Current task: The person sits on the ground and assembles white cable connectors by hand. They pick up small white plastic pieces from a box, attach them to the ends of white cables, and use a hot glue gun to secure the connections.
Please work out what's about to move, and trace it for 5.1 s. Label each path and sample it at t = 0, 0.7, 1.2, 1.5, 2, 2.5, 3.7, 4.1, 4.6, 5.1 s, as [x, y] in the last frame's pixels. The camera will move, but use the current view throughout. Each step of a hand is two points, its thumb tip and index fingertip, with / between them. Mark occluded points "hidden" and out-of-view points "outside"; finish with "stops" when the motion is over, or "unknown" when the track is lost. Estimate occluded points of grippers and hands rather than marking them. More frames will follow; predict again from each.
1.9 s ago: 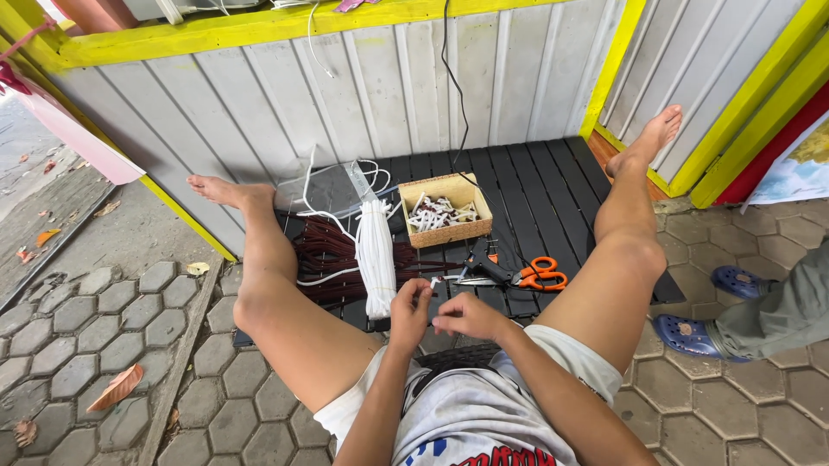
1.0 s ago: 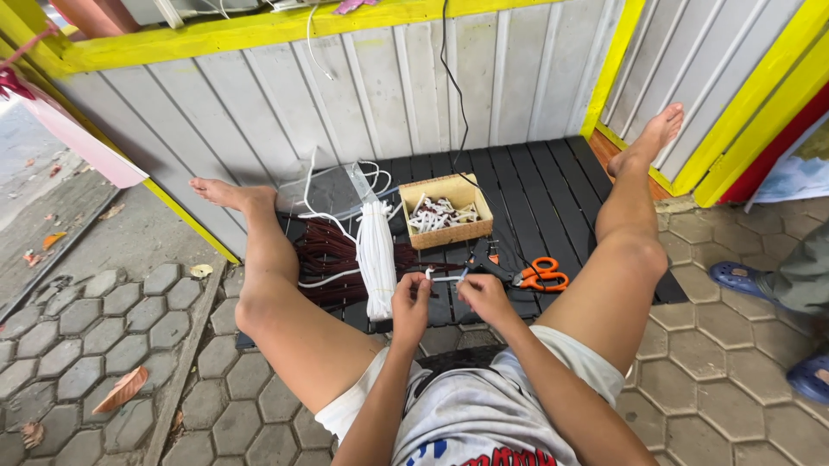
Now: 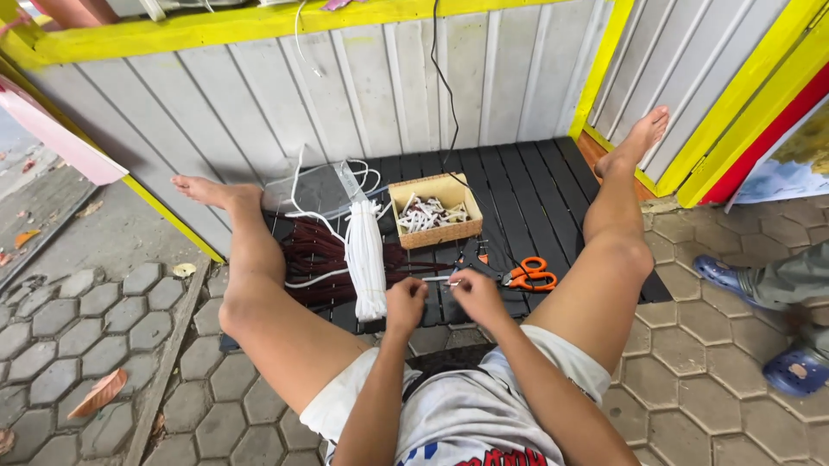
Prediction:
short white cord piece: [437, 278] [437, 278] [432, 281] [431, 283] [442, 285] [454, 277] [429, 282] [406, 277] [419, 291] [432, 294]
left hand: [424, 285]/[426, 284] [391, 270]/[394, 266] [430, 279]/[437, 278] [420, 278]/[426, 273] [432, 282]/[437, 280] [443, 282]/[448, 291] [428, 284]/[427, 282] [401, 279]/[405, 277] [421, 287]/[427, 287] [433, 286]/[434, 288]
right hand: [455, 289]/[446, 279] [441, 284]/[440, 280] [435, 280]/[436, 282] [446, 278]/[441, 277] [452, 280]/[446, 288] [463, 266]/[459, 275] [457, 290]/[456, 290] [430, 304]/[429, 298] [444, 288]/[444, 288] [440, 294]/[442, 288]

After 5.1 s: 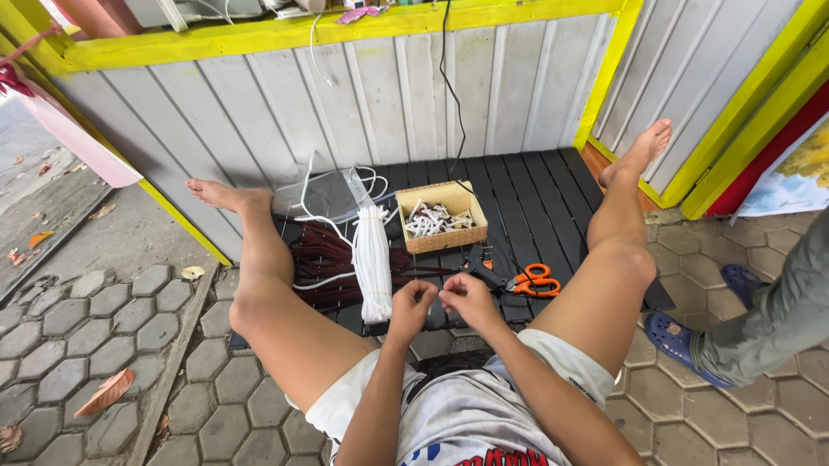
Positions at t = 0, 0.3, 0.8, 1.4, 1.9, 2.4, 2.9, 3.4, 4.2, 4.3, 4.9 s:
right hand: [442, 294]/[443, 289] [445, 287]/[450, 284] [440, 293]/[444, 288] [439, 295]/[444, 291] [445, 290]/[451, 286] [440, 294]/[446, 289] [447, 301]/[454, 296] [452, 298]/[463, 295] [451, 289]/[449, 284] [451, 290]/[451, 284] [443, 302]/[440, 287]

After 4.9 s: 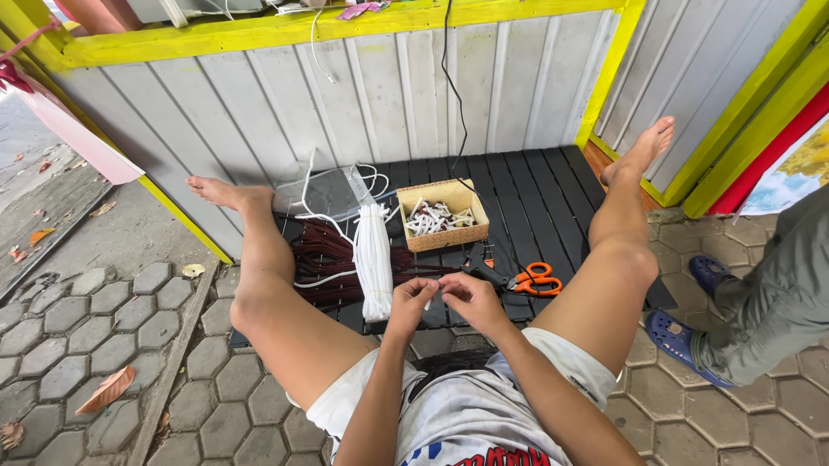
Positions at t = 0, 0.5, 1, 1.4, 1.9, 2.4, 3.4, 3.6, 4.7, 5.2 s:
short white cord piece: [430, 299] [427, 303] [439, 294] [438, 297] [438, 300] [434, 289] [428, 299] [440, 302] [442, 287] [426, 277]
left hand: [438, 283]/[441, 285] [437, 283]/[439, 288] [443, 290]/[441, 293] [439, 296]/[438, 299] [439, 304]/[442, 304] [434, 289]/[437, 287] [428, 286]/[430, 285] [442, 287]/[443, 287] [441, 295]/[440, 292] [426, 284]/[425, 281]
right hand: [441, 297]/[439, 282] [442, 288]/[437, 288] [446, 294]/[442, 299] [443, 295]/[442, 298] [439, 301]/[441, 294] [441, 287]/[436, 293] [457, 280]/[456, 274] [441, 291]/[441, 284] [468, 277]/[473, 269] [485, 281]/[488, 256]

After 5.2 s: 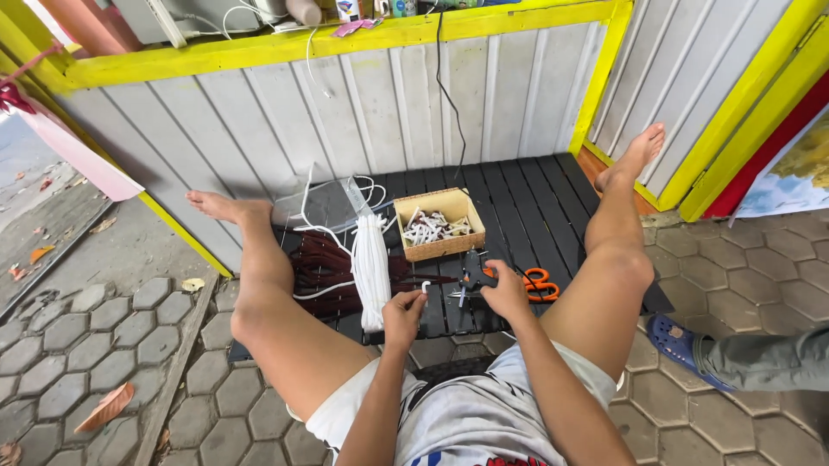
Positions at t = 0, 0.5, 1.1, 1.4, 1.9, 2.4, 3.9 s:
right hand: [484, 290]/[486, 265] [452, 281]/[465, 301] [451, 281]/[466, 300] [454, 279]/[469, 300] [455, 278]/[471, 302] [453, 281]/[471, 304] [425, 304]/[425, 299]

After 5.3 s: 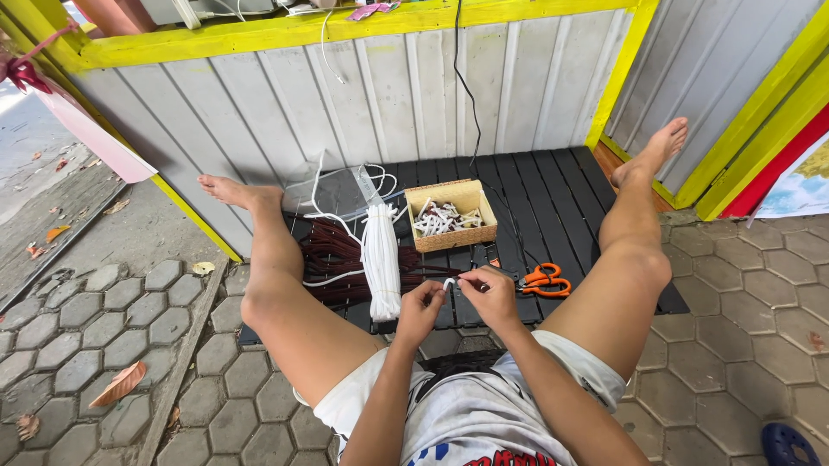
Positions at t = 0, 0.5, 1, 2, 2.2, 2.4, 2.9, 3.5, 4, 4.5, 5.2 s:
right hand: [461, 280]/[458, 275] [462, 280]/[458, 276] [460, 281]/[456, 277] [454, 281]/[452, 278] [453, 283]/[452, 278] [453, 285]/[452, 278] [452, 288]/[451, 280] [445, 310]/[444, 309] [454, 287]/[451, 280] stops

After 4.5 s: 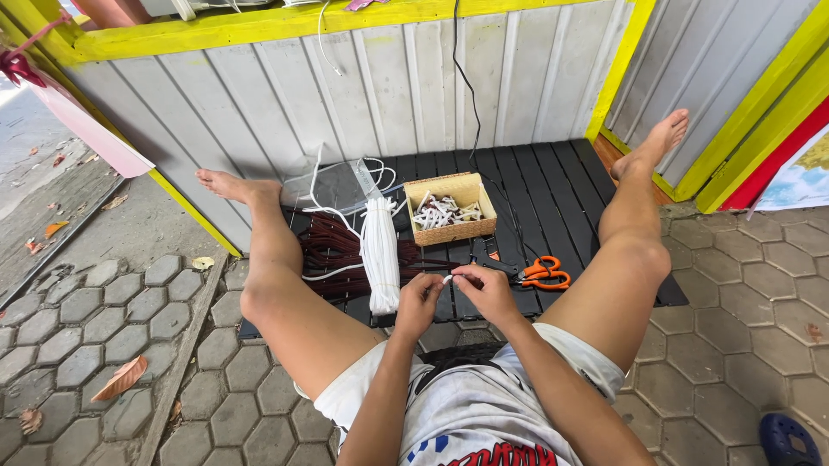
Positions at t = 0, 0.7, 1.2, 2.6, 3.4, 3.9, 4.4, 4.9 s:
short white cord piece: [447, 278] [449, 280] [449, 280] [448, 278] [470, 214] hidden hidden hidden
left hand: [441, 282]/[446, 282] [444, 283]/[448, 284] [444, 284]/[449, 284] [442, 281]/[447, 280] [321, 279]/[317, 282] [317, 292]/[305, 292] [313, 297]/[300, 295] [325, 298]/[315, 300]
right hand: [454, 276]/[450, 273] [456, 274]/[451, 273] [461, 271]/[453, 270] [447, 285]/[450, 262] [468, 222]/[482, 203] [502, 246]/[499, 240] [491, 253]/[488, 248] [490, 257]/[488, 252]

